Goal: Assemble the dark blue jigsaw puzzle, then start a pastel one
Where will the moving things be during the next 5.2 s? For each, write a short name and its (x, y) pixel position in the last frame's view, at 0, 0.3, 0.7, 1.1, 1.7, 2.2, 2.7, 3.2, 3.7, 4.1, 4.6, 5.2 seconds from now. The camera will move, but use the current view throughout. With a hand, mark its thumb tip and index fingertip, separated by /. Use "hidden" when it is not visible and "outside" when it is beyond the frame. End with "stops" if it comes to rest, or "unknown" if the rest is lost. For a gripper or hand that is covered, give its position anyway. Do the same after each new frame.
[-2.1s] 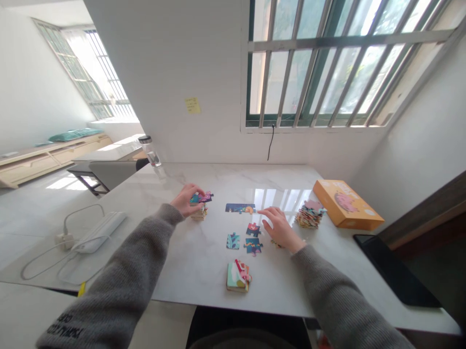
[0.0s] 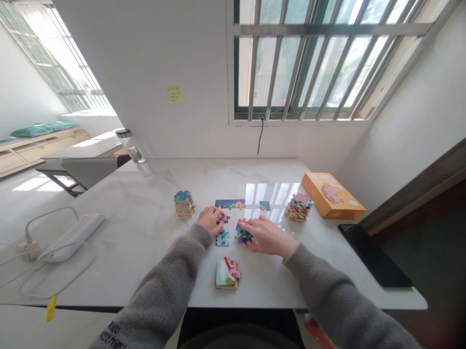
blue patterned puzzle piece: (244, 236) (254, 217) (253, 218) (253, 217) (257, 205) (257, 205) (253, 202) stops
dark blue puzzle strip with orange planet: (230, 204) (230, 204) (230, 204) (230, 204) (230, 204) (230, 204) (232, 203) (229, 203) (228, 202) (221, 200) stops
left hand: (222, 222)/(223, 217) (224, 219)/(226, 214) (243, 218)/(247, 214) (250, 223)/(255, 217) (255, 210)/(259, 207) (256, 211)/(260, 208) (234, 214)/(237, 206) (240, 219)/(241, 207) (244, 219)/(243, 207) (235, 215)/(234, 206) (233, 213)/(233, 206) unknown
right hand: (248, 241)/(243, 232) (257, 222)/(253, 214) (267, 212)/(257, 207) (270, 218)/(260, 214) (272, 217)/(261, 215) (270, 217)/(261, 214) (256, 223)/(252, 211) (253, 218)/(250, 208) (249, 215)/(246, 207) (253, 213)/(251, 205) stops

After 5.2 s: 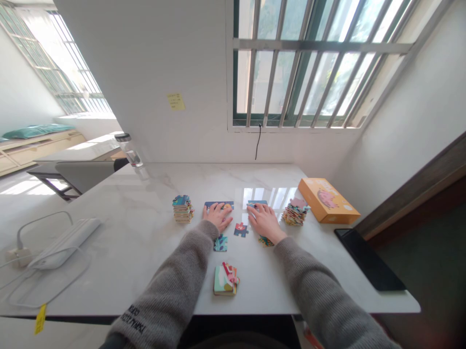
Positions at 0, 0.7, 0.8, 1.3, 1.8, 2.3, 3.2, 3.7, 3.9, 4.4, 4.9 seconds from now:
teal and navy puzzle piece: (181, 200) (181, 200) (181, 200) (181, 200) (181, 200) (217, 207) (238, 218) (236, 217) (237, 221) stops
right hand: (250, 216)/(248, 208) (251, 222)/(248, 212) (248, 224)/(245, 214) (247, 225)/(243, 215) (247, 224)/(244, 213) (247, 221)/(241, 210) (241, 221)/(240, 214) (242, 225)/(238, 214) (240, 228)/(237, 220) (242, 227)/(240, 216) (240, 229)/(239, 224)

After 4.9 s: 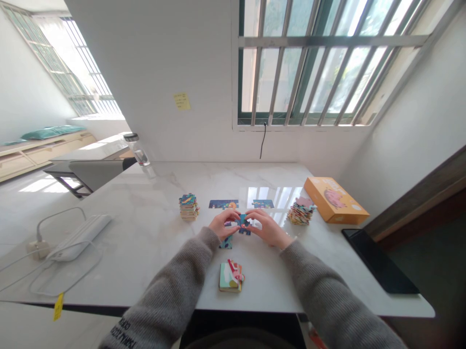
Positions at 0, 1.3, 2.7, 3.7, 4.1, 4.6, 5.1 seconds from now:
teal and navy puzzle piece: (244, 220) (245, 202) stops
left hand: (240, 227)/(240, 220) (232, 213)/(234, 209) (237, 216)/(238, 207) (236, 217)/(237, 208) (230, 215)/(235, 210) (181, 203)/(184, 197) (182, 205)/(186, 200)
right hand: (246, 227)/(244, 222) (248, 206)/(242, 202) (262, 212)/(257, 204) (258, 214)/(255, 207) (261, 214)/(258, 205) (252, 217)/(248, 206) (248, 221)/(243, 210)

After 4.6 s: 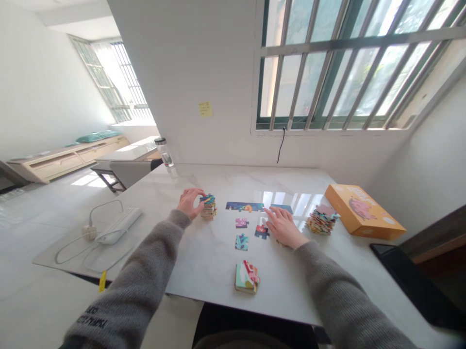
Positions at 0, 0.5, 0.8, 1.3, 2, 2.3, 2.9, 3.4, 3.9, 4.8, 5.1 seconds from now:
blue puzzle piece with orange streak: (207, 199) (207, 198) (207, 198) (244, 208) (261, 217) (260, 218) (258, 220) (259, 218) (267, 213) (268, 208) (270, 208)
left hand: (202, 202)/(205, 196) (202, 204)/(205, 200) (204, 203)/(206, 199) (239, 216)/(243, 207) (255, 224)/(260, 221) (255, 223)/(260, 214) (251, 217)/(258, 213) (253, 224)/(257, 216) (252, 222)/(252, 210) (245, 220)/(245, 211) (251, 220)/(252, 211)
right hand: (269, 221)/(265, 210) (264, 225)/(259, 213) (264, 224)/(259, 210) (268, 219)/(261, 204) (264, 219)/(259, 210) (263, 219)/(261, 211) (261, 222)/(259, 210) (264, 220)/(261, 210) (269, 217)/(263, 211) (274, 211)/(266, 205) (277, 213)/(272, 207)

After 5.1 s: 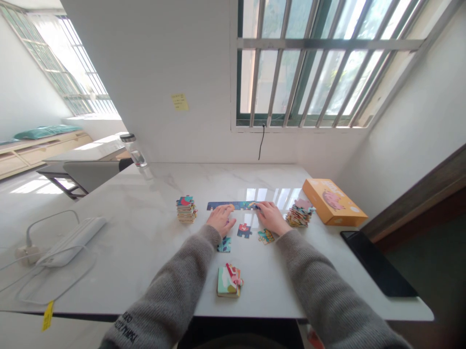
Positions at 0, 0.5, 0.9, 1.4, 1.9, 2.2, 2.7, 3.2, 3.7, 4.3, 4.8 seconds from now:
left hand: (233, 220)/(234, 210) (248, 209)/(250, 204) (248, 208)/(250, 206) (247, 208)/(251, 206) (246, 207)/(250, 205) (245, 207)/(250, 206) (240, 212)/(240, 206) (229, 214)/(229, 208) (228, 215)/(228, 207) (226, 229)/(227, 220) (230, 230)/(232, 222)
right hand: (259, 211)/(255, 204) (258, 212)/(254, 205) (257, 213)/(252, 205) (256, 213)/(252, 204) (256, 213)/(254, 206) (256, 213)/(252, 205) (256, 214)/(252, 206) (255, 214)/(251, 206) (255, 214)/(251, 206) (262, 218)/(250, 213) (267, 244)/(263, 231)

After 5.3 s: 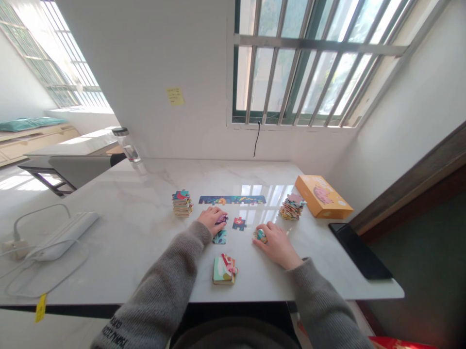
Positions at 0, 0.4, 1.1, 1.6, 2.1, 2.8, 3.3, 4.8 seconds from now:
pink and purple puzzle piece: (221, 219) (221, 219) (221, 219) (221, 219) (221, 219) (221, 219) (219, 222) (234, 224)
red and navy puzzle piece: (240, 224) (240, 224) (240, 224) (240, 224) (240, 224) (239, 231) stops
teal leaf-patterned puzzle piece: (219, 238) (219, 238) (198, 247) (187, 247) (187, 249) hidden hidden hidden
green and yellow puzzle piece: (262, 235) (274, 253) (276, 249) (275, 246) hidden hidden hidden hidden
left hand: (224, 224)/(227, 216) (216, 222)/(219, 219) (192, 253)/(198, 249) (178, 256)/(185, 250) (180, 251)/(184, 241) (213, 227)/(215, 215) (217, 227)/(220, 218) (235, 231)/(233, 222)
right hand: (255, 240)/(257, 231) (274, 259)/(267, 255) (278, 254)/(272, 249) (278, 251)/(273, 245) (242, 238)/(236, 232) (241, 234)/(234, 233) (241, 234)/(234, 230) (239, 228)/(234, 219)

